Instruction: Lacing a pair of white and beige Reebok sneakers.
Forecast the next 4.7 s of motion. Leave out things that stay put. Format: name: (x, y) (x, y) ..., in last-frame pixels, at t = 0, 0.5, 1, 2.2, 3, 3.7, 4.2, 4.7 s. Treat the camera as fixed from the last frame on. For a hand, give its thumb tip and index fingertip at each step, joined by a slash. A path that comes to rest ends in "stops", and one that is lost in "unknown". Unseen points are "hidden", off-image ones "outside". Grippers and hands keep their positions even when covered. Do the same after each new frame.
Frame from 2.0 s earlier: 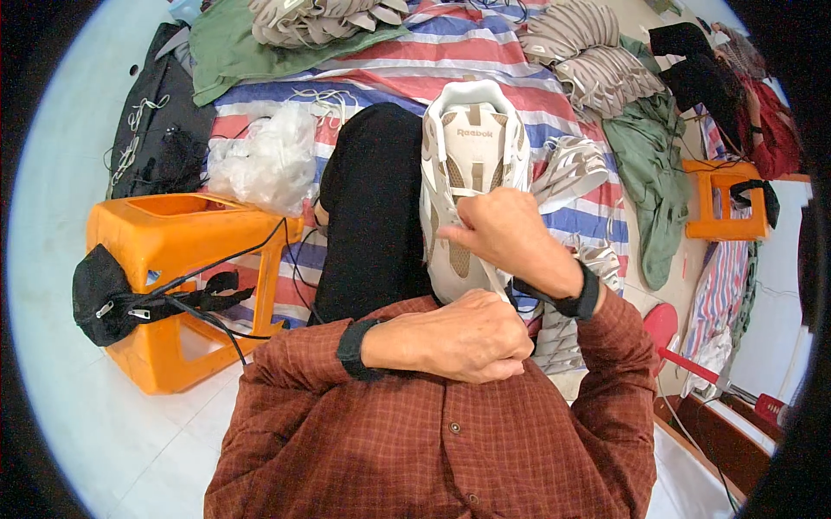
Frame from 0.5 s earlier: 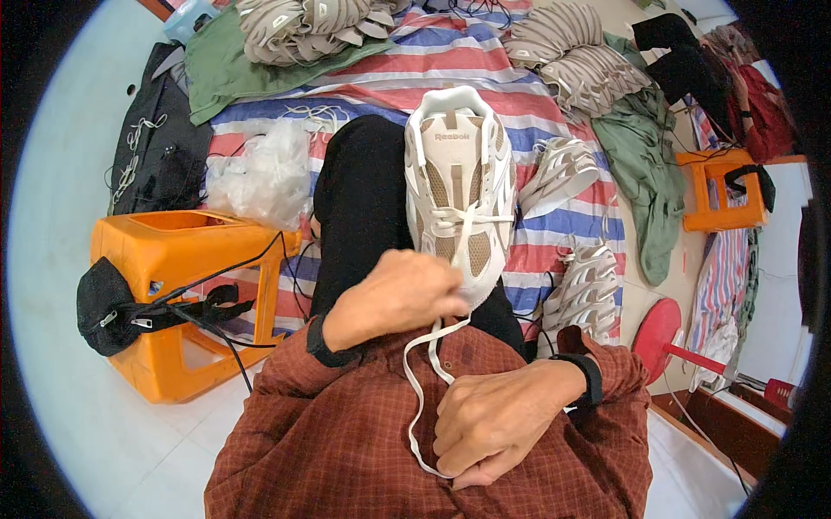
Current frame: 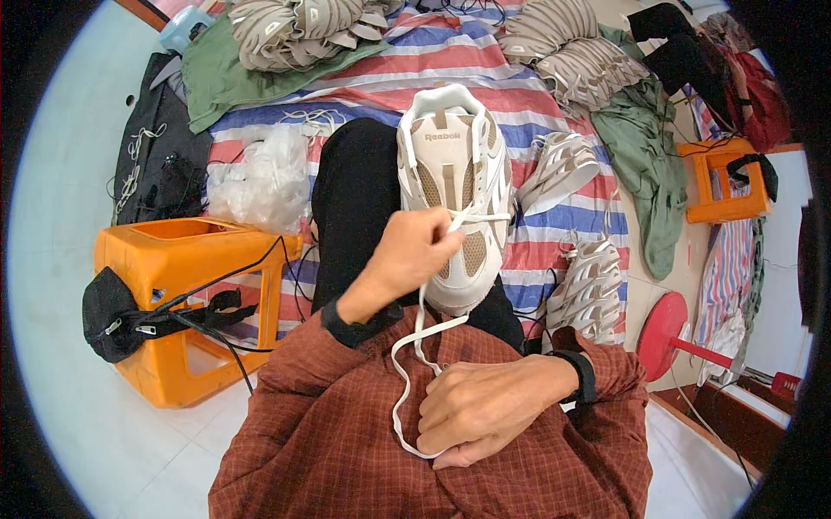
white shoelace: (423, 318) (391, 182) (440, 202) (452, 201) (453, 204) (448, 207) (444, 205) (425, 210)
left hand: (458, 231)/(444, 234) (192, 147)/(207, 158) (391, 183)/(382, 170) (377, 197)/(377, 205) (230, 180)/(231, 178) (189, 189)/(191, 187) (152, 192)/(157, 188) (199, 161)/(191, 160)
right hand: (442, 466)/(446, 443) (431, 314)/(430, 268) (478, 216)/(479, 206) (507, 185)/(509, 180) (659, 240)/(658, 241) (723, 315)/(724, 312) (701, 305)/(695, 303) (668, 288)/(675, 276)

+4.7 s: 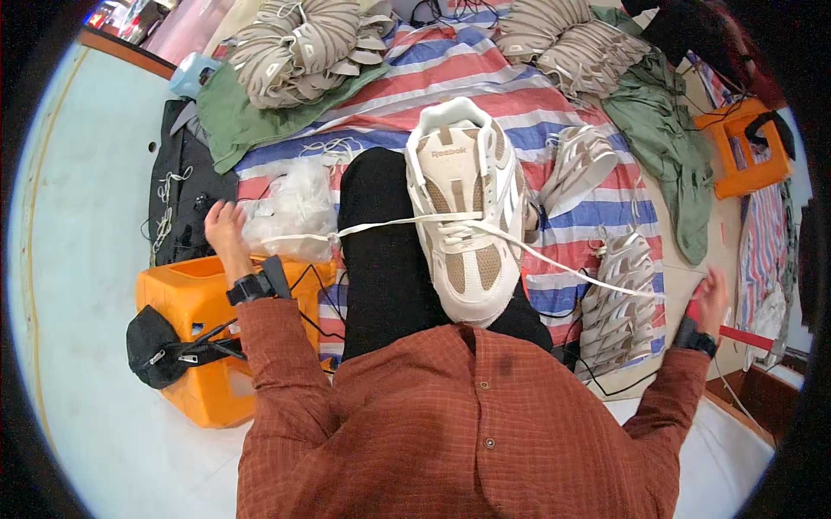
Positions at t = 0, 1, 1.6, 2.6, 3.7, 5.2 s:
white shoelace: (456, 224) (478, 229) (483, 226) (460, 215) (454, 214) (458, 223)
left hand: (229, 203)/(222, 202) (483, 195)/(484, 183) (490, 207)/(488, 200) (414, 200)/(408, 181) (286, 170)/(273, 165) (325, 238)/(334, 235)
right hand: (705, 275)/(712, 261) (506, 205)/(510, 212) (504, 210)/(494, 180) (524, 243)/(517, 227) (503, 230)/(494, 206) (636, 209)/(627, 226)

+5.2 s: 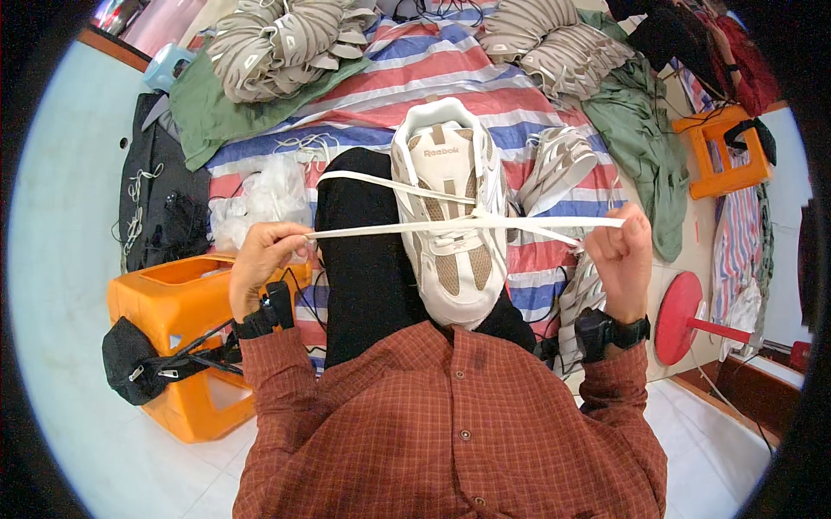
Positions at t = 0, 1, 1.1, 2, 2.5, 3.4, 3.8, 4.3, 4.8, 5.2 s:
white shoelace: (452, 227) (428, 235) (428, 235) (430, 233) (415, 197) (447, 217) (444, 213) (452, 211) (451, 216) (452, 209)
left hand: (304, 239)/(313, 236) (404, 222)/(405, 223) (405, 220)/(406, 223) (411, 216)/(421, 190) (410, 223)/(422, 205) (410, 231)/(419, 212) (397, 223)/(393, 208) (410, 226)/(413, 220) (405, 234)/(396, 222) (388, 224)/(388, 208)
right hand: (630, 218)/(620, 233) (445, 229)/(435, 208) (444, 230)/(434, 208) (431, 212)/(419, 202) (425, 213)/(423, 205) (578, 193)/(576, 173) (477, 217)/(475, 203) (496, 202)/(501, 197) (486, 206)/(487, 197) (508, 181)/(512, 182)

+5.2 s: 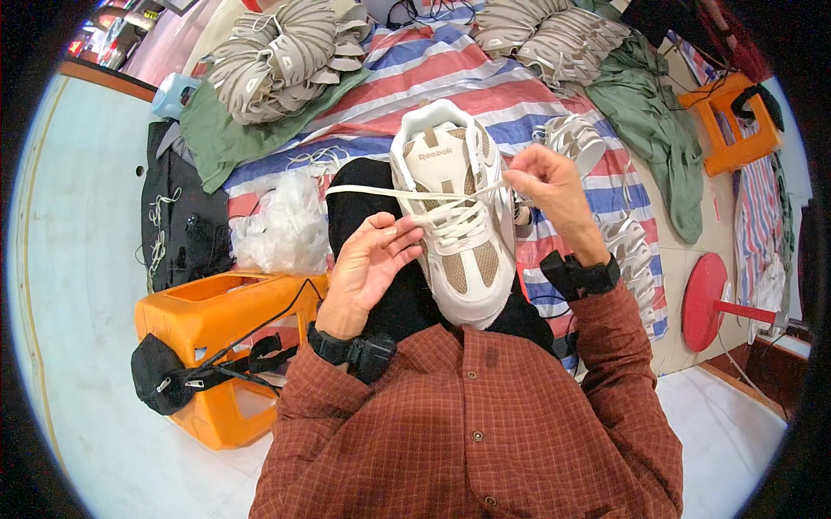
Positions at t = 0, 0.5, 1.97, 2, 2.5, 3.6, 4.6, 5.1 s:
left hand: (391, 231)/(390, 216) (407, 226)/(422, 209) (436, 217)/(417, 220) (436, 218)/(417, 220) (439, 219)/(419, 221) (424, 228)/(424, 215) (387, 220)/(379, 217) (423, 218)/(396, 216)
right hand: (505, 177)/(510, 177) (480, 207)/(489, 199) (470, 209)/(468, 197) (470, 210)/(468, 197) (474, 217)/(473, 203) (470, 207)/(475, 210) (490, 192)/(501, 196) (500, 189)/(509, 196)

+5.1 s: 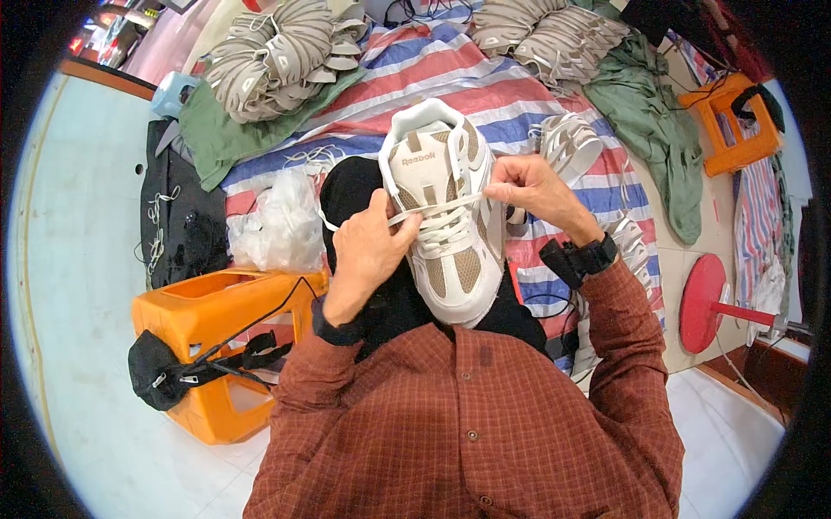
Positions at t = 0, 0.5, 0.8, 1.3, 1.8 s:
left hand: (413, 217)/(386, 214) (271, 246)/(274, 246) (262, 256)/(261, 252) (331, 162)/(343, 154) (453, 179)/(457, 163)
right hand: (490, 188)/(499, 195) (659, 199)/(662, 206) (704, 219)/(705, 226) (699, 254)/(692, 250) (519, 188)/(510, 170)

